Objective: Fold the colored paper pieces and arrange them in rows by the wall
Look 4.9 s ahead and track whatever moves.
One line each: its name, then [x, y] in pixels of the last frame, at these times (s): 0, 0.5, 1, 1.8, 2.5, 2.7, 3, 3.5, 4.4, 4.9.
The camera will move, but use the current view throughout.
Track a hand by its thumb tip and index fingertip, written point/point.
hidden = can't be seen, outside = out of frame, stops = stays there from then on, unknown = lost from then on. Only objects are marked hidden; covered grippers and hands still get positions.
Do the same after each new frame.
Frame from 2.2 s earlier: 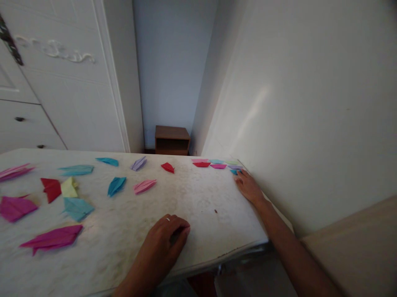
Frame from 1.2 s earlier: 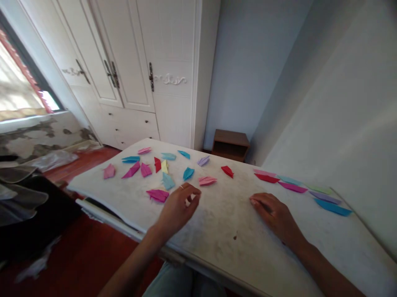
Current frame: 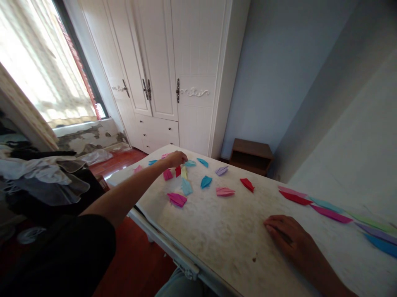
light blue folded paper crane: [190, 163] [200, 161] [236, 189] [315, 224] outside outside outside stops
left hand: [183, 162]/[188, 162] [193, 160]/[195, 161] [232, 183]/[228, 185] [315, 212]/[296, 198] outside outside outside [303, 246]/[313, 249] [243, 229]/[249, 229] unknown

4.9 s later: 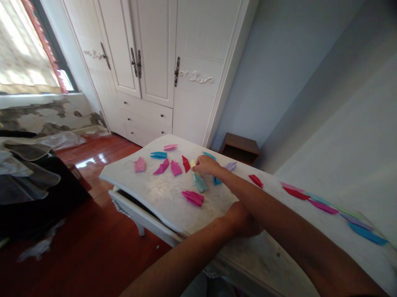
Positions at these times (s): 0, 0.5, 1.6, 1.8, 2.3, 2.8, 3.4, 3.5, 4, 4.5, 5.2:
pale yellow paper boat: [193, 164] [200, 160] [329, 211] [327, 211] [330, 213] [326, 211] [328, 213] [328, 213] [328, 212] [322, 210] [333, 215]
right hand: [193, 169]/[197, 169] [204, 167]/[202, 163] [336, 211]/[332, 211] [336, 212]/[329, 210] [346, 212]/[337, 208] [313, 220]/[314, 210] [312, 219]/[313, 210] [311, 218]/[312, 210] [320, 216]/[321, 207] [320, 218]/[322, 209] [306, 225]/[297, 212]

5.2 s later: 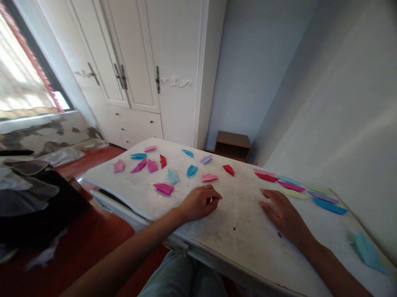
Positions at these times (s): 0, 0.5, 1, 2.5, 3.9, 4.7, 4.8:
red paper boat: [163, 161] [163, 161] [164, 164] [269, 182] [270, 182] [265, 183] [265, 183]
left hand: [215, 200]/[220, 201] [151, 154]/[154, 154] [163, 159]/[164, 156] [261, 175]/[257, 177] [266, 184]/[267, 179] [248, 193]/[246, 192] [237, 198]/[235, 198]
right hand: [262, 203]/[259, 193] [249, 212]/[252, 216] [249, 212]/[252, 216] [251, 206]/[253, 212] stops

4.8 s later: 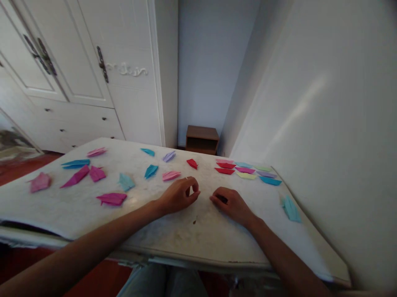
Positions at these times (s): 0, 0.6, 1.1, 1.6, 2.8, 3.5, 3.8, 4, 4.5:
pink folded paper crane: [171, 176] [171, 176] [171, 176] [168, 180] [169, 183] [189, 185] [244, 183] [270, 193] [275, 207]
left hand: [198, 192]/[195, 192] [175, 204]/[174, 203] [174, 206]/[175, 204] [172, 202]/[174, 202] [166, 183]/[167, 184] [170, 188]/[170, 194] [171, 193]/[173, 195] stops
right hand: [212, 197]/[214, 202] [203, 189]/[206, 194] [171, 178]/[175, 175] [171, 179]/[176, 177] [171, 183]/[172, 182] [192, 182]/[194, 188] [244, 182]/[247, 183] [270, 189]/[272, 192] [287, 202]/[285, 201]

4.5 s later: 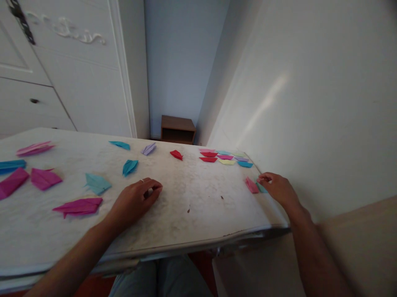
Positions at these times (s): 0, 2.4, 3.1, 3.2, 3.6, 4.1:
magenta paper boat: [11, 183] [9, 178] [223, 165] [228, 168] [244, 169] [243, 169]
left hand: [160, 190]/[161, 191] outside [215, 161]/[210, 163] [221, 164]/[217, 166] [237, 167]/[236, 167] [238, 164]/[234, 167]

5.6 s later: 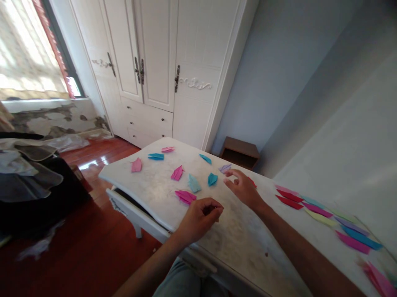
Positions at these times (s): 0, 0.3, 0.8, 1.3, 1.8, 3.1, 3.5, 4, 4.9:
blue paper boat: [205, 158] [205, 158] [202, 157] [199, 161] [204, 165] [239, 192] [300, 215] stops
left hand: [224, 209]/[224, 213] [222, 209]/[223, 213] [222, 208]/[223, 212] [222, 207]/[223, 212] [217, 200]/[218, 204] [219, 200]/[215, 201] [226, 211]/[223, 211] [235, 221]/[232, 221] [234, 223]/[229, 220]
right hand: [226, 179]/[225, 174] [209, 164]/[208, 161] [208, 162]/[206, 160] [206, 162]/[203, 161] [209, 169]/[208, 168] [254, 195]/[248, 199] [314, 218]/[311, 224] [318, 218]/[315, 223] [298, 223]/[297, 215]

